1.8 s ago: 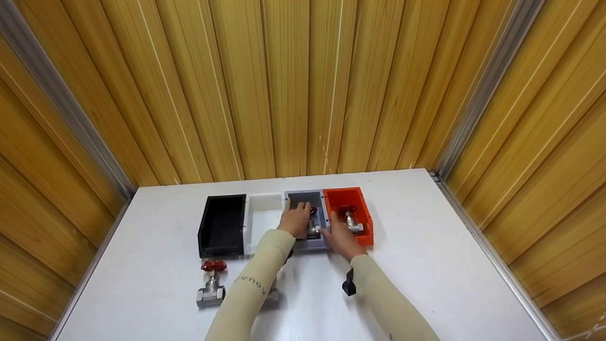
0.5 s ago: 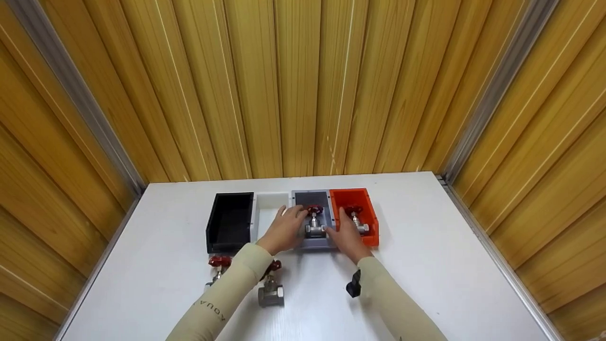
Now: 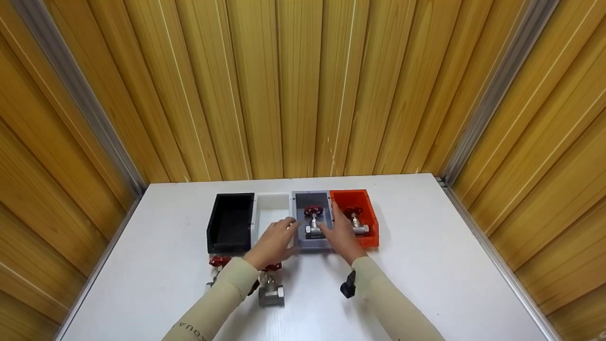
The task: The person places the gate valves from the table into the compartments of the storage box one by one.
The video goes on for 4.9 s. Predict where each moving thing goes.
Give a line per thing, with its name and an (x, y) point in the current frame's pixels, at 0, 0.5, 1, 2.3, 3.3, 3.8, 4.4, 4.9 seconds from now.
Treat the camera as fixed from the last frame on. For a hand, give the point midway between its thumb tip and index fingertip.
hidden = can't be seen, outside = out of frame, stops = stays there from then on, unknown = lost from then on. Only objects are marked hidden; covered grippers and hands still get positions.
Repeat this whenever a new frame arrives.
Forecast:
steel gate valve with red handwheel: (271, 286) (271, 286) (271, 286) (271, 286) (270, 284) (272, 281) (273, 271) (274, 261)
left hand: (305, 239) (290, 252) (284, 272) (275, 285) (273, 282) (275, 280) (278, 270) (278, 262)
right hand: (330, 214) (311, 220) (299, 223) stops

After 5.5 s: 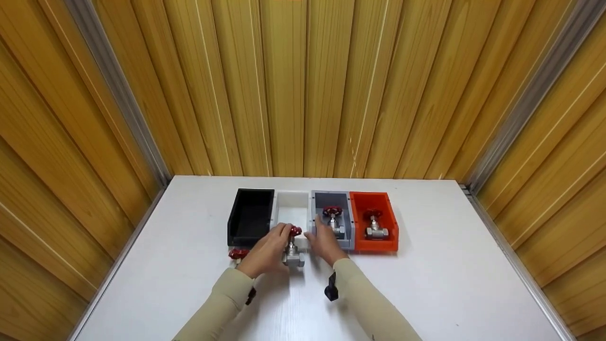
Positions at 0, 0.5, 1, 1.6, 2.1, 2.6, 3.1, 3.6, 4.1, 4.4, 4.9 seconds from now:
steel gate valve with red handwheel: (292, 247) (291, 241) (291, 234) (291, 229) (292, 225) (294, 220) stops
left hand: (296, 250) (296, 245) (296, 241) (296, 237) (296, 230) (296, 225) (297, 224) stops

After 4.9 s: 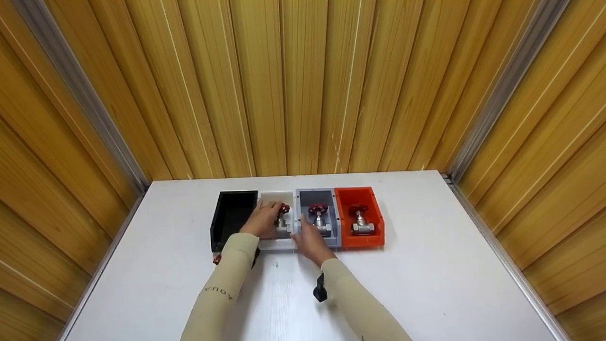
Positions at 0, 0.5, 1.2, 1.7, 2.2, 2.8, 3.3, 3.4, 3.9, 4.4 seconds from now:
left hand: (285, 222) (284, 222) (284, 222) (285, 224) (277, 229) (260, 240) (246, 263) (243, 265) (237, 275) (233, 279)
right hand: (302, 226) (301, 226) (302, 225) (302, 225) (300, 217) (285, 218) (273, 224) (270, 225) (264, 227) (257, 226)

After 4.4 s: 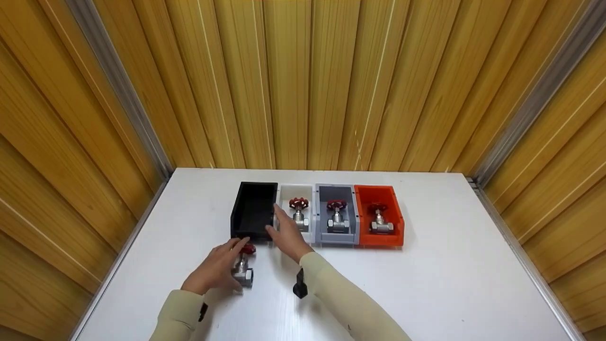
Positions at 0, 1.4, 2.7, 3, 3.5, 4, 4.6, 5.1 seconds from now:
steel gate valve with red handwheel: (243, 266) (245, 266) (245, 244) (248, 239) (252, 227) (254, 219) (255, 216) (255, 213)
left hand: (251, 267) (252, 265) (253, 245) (255, 239) (259, 228) (260, 221) (260, 217) (261, 213)

